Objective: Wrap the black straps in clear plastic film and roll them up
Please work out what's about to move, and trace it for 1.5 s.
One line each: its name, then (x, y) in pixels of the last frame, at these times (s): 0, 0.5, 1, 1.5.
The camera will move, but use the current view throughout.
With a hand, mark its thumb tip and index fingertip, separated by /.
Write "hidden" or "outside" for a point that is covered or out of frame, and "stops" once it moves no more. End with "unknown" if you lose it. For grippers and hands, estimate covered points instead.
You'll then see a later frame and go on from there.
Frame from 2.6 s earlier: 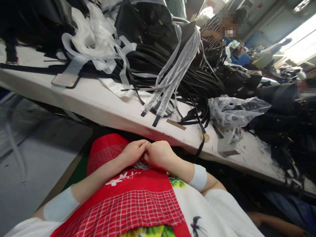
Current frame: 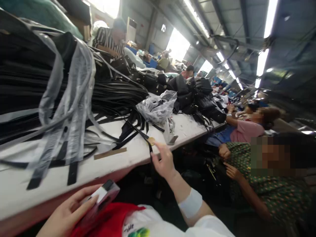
black strap in clear film: (105, 197) (108, 195) (110, 193) (91, 199)
small white paper slip: (100, 194) (105, 193) (108, 192) (91, 199)
right hand: (154, 156)/(154, 144) (178, 134)/(176, 138) (157, 149)/(156, 153) (98, 199)/(105, 203)

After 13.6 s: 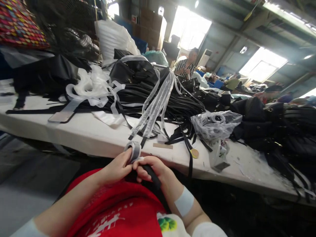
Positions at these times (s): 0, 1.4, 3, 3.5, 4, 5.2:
black strap in clear film: (134, 153) (130, 193) hidden hidden (131, 195) (133, 194)
brown cardboard strip: (163, 146) (160, 146) hidden hidden hidden (138, 175)
left hand: (135, 161)/(137, 159) (137, 175)/(140, 177) unknown
right hand: (140, 161)/(135, 169) (161, 152)/(159, 151) unknown

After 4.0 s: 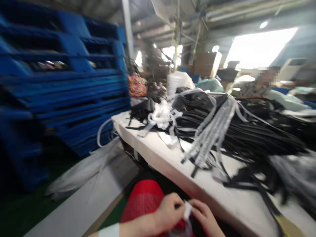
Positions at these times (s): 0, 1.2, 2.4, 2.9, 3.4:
black strap in clear film: (183, 225) (184, 225) (216, 220) hidden hidden
small white paper slip: (187, 211) (187, 212) (220, 216) hidden hidden
left hand: (186, 205)/(184, 208) (191, 211)/(188, 207) (224, 214)/(219, 212) unknown
right hand: (190, 205)/(186, 210) (189, 211)/(191, 211) outside/(282, 229) outside outside

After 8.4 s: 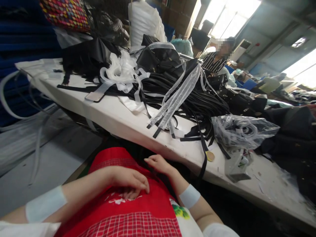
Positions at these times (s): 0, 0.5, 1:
black strap in clear film: (148, 172) (162, 189) (160, 173)
left hand: (148, 187)/(146, 194) (157, 182)/(153, 182) (166, 172)/(164, 174)
right hand: (144, 162)/(148, 170) (153, 169)/(148, 174) (158, 160)/(154, 167)

